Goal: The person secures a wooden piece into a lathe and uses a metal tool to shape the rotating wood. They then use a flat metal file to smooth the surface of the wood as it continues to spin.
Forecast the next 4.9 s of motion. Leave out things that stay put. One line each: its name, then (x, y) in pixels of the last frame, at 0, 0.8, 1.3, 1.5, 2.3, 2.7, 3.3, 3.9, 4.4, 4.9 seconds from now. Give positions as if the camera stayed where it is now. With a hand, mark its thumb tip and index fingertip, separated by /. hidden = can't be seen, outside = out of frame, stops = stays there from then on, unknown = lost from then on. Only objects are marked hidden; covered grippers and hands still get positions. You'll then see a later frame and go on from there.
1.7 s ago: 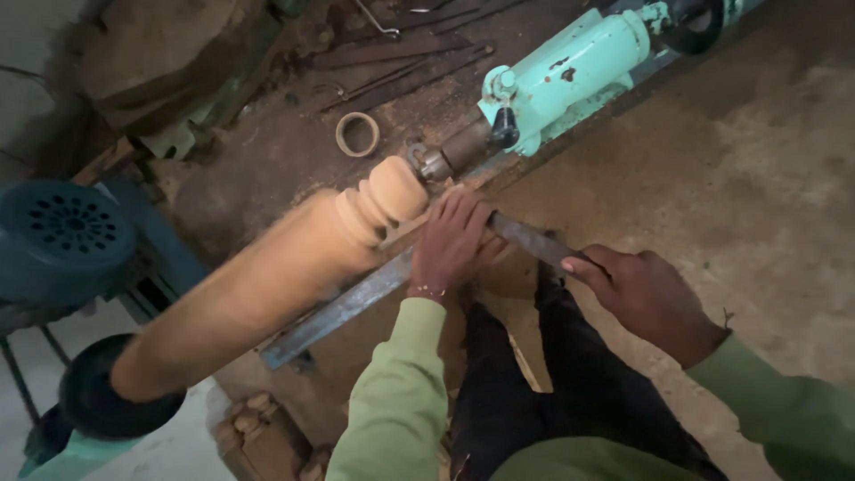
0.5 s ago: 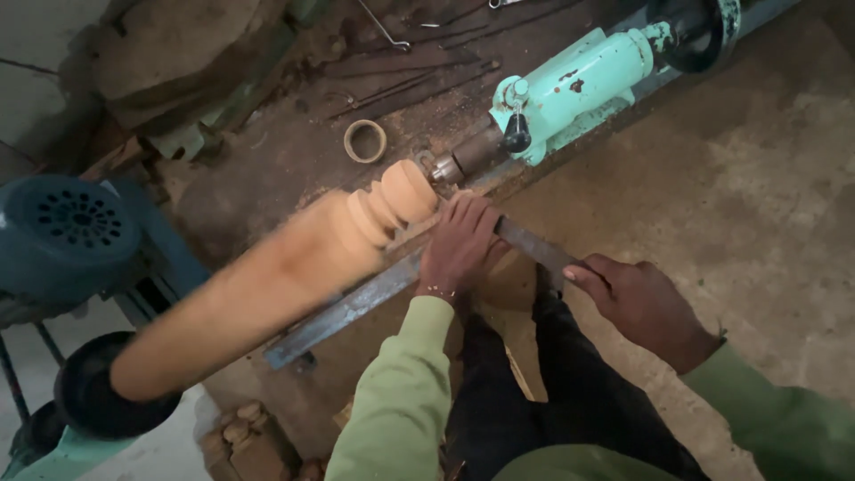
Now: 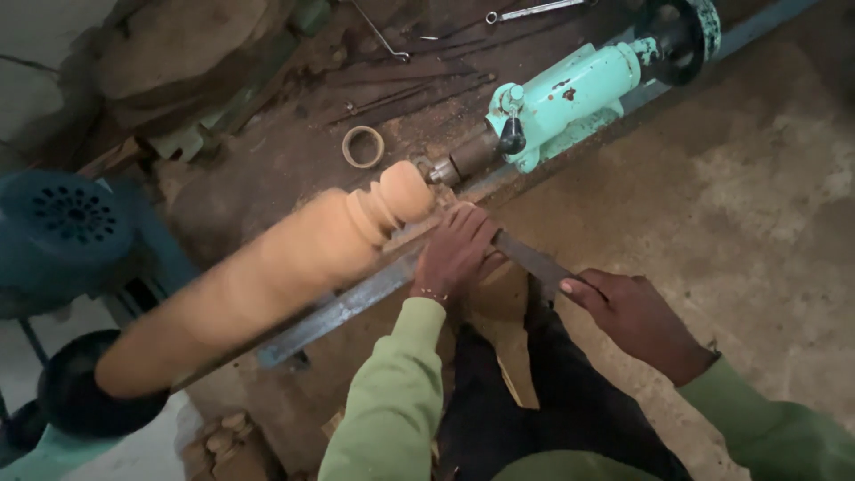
flat metal chisel: (532, 259) (544, 260) (531, 274) (530, 274) (537, 269) (525, 269) (515, 275) stops
left hand: (505, 257)/(497, 224) (509, 259)/(510, 219) (507, 261)/(511, 225) (504, 262)/(509, 227) (505, 258)/(508, 228) (495, 255)/(504, 225) (482, 253)/(493, 228) (477, 252)/(494, 230) (477, 248)/(490, 229) (476, 244)/(492, 228)
right hand: (567, 286)/(574, 292) (585, 284)/(587, 287) (567, 311)/(580, 332) (569, 310)/(583, 330) (573, 303)/(584, 323) (553, 308)/(570, 335) (551, 305)/(556, 312) (540, 315)/(545, 319) stops

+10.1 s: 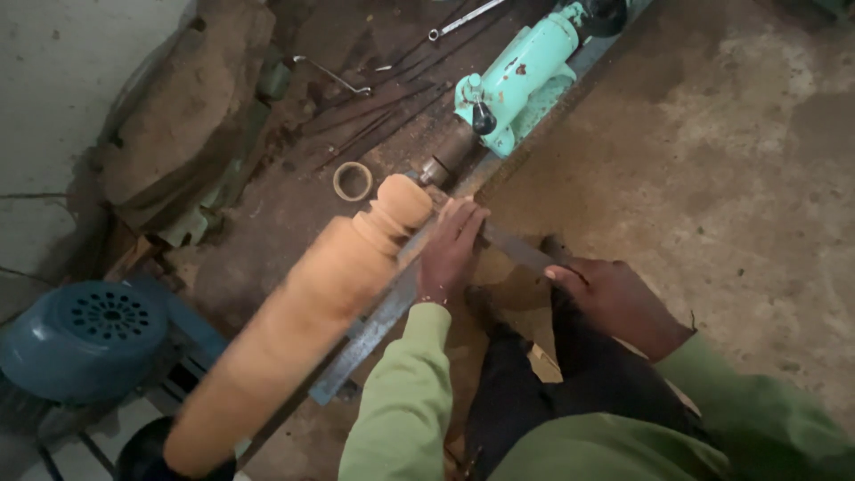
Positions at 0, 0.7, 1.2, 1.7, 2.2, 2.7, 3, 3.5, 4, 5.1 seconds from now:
flat metal chisel: (517, 249) (537, 248) (548, 225) (551, 238) (549, 241) (551, 227) (550, 243) (551, 234) (553, 227) (549, 240)
left hand: (476, 234)/(483, 210) (495, 232)/(496, 211) (504, 229)/(503, 202) (507, 231)/(505, 207) (495, 232)/(507, 206) (500, 231)/(505, 202) (492, 231)/(506, 205) stops
right hand: (550, 270)/(558, 274) (577, 273)/(565, 240) (595, 242)/(580, 214) (593, 263)/(580, 237) (602, 265)/(584, 236) (603, 248)/(582, 224) (598, 270)/(581, 243) (606, 255)/(586, 227) (599, 241)/(583, 217) (603, 263)/(586, 235)

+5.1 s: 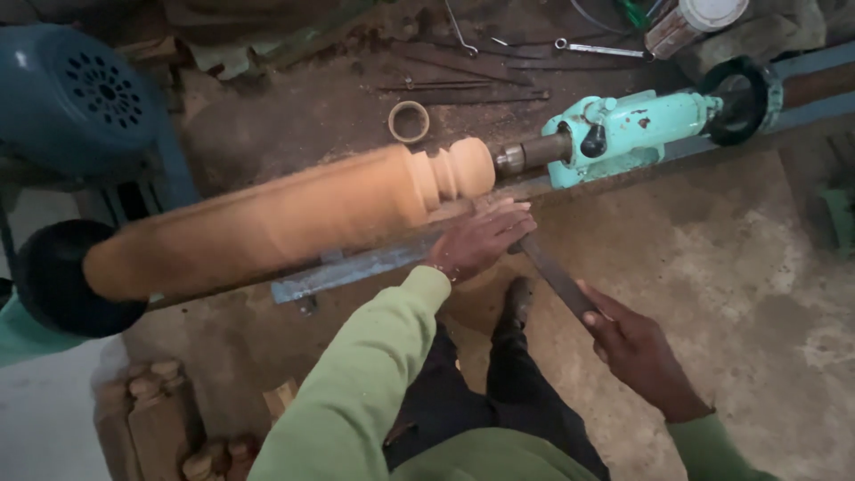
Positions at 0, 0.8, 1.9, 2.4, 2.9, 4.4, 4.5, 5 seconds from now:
flat metal chisel: (552, 274) (544, 275) (525, 280) (520, 281) (537, 277) (529, 299) (523, 299) (518, 296)
left hand: (506, 238)/(531, 225) (504, 239)/(527, 227) (489, 237)/(520, 227) (495, 238)/(518, 226) (493, 239)/(520, 226) (494, 256)/(522, 238) (493, 257)/(520, 240) (486, 253)/(513, 238)
right hand: (590, 316)/(584, 286) (577, 323)/(570, 294) (545, 327)/(549, 299) (538, 326)/(543, 296) (566, 323)/(567, 293) (549, 347)/(550, 317) (544, 351)/(547, 320) (540, 347)/(545, 317)

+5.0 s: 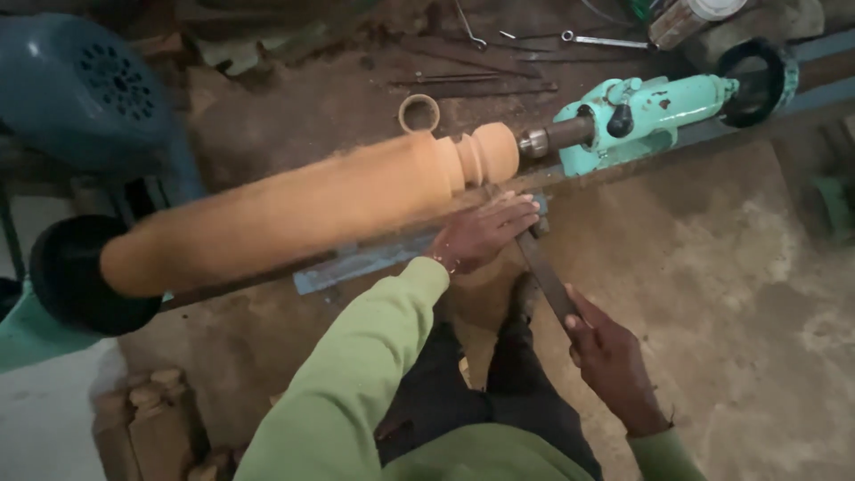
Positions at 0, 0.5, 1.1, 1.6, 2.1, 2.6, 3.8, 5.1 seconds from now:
flat metal chisel: (544, 273) (554, 264) (564, 256) (561, 257) (562, 256) (560, 254) (515, 290) (514, 287)
left hand: (508, 232)/(536, 215) (505, 228)/(538, 210) (512, 227)/(536, 206) (511, 227)/(535, 207) (511, 225)/(535, 206) (510, 226)/(533, 206) (484, 247)/(504, 221) (485, 246)/(506, 221)
right hand: (570, 320)/(571, 292) (588, 305)/(585, 276) (605, 291)/(592, 264) (598, 294)/(588, 263) (600, 291)/(588, 261) (600, 291)/(587, 260) (531, 344)/(538, 300) (531, 342)/(537, 298)

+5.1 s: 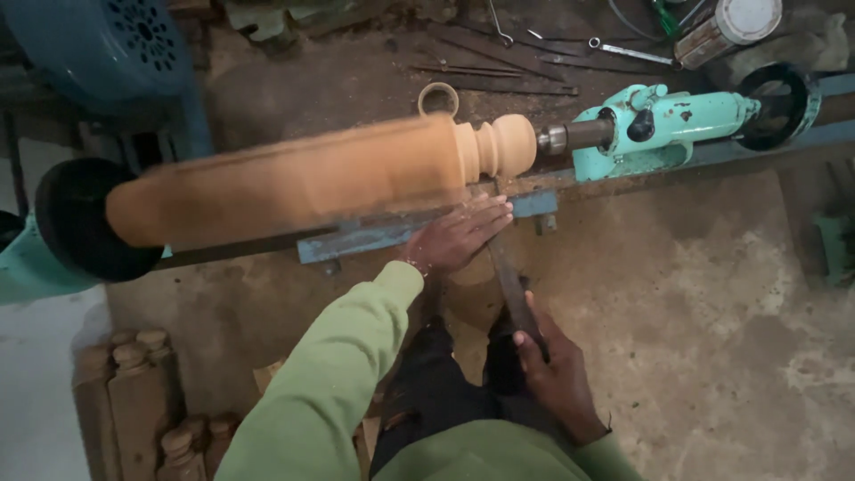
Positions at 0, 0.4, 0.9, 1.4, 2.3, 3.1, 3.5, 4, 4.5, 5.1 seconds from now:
flat metal chisel: (509, 281) (508, 281) (504, 284) (505, 281) (511, 280) (517, 276) (523, 264) (535, 258) (547, 249) (555, 246)
left hand: (486, 236)/(510, 214) (487, 236)/(508, 214) (485, 236)/(509, 216) (483, 234)/(508, 215) (482, 232)/(507, 213) (485, 231)/(507, 210) (487, 226)/(509, 204) (489, 223)/(513, 201) (495, 220)/(517, 197) (502, 217)/(523, 194)
right hand: (518, 337)/(530, 295) (517, 336)/(529, 293) (511, 341)/(525, 299) (515, 337)/(528, 296) (521, 332)/(532, 290) (533, 326)/(537, 285) (549, 319)/(549, 277) (567, 304)/(561, 266) (584, 291)/(571, 254) (592, 284)/(579, 249)

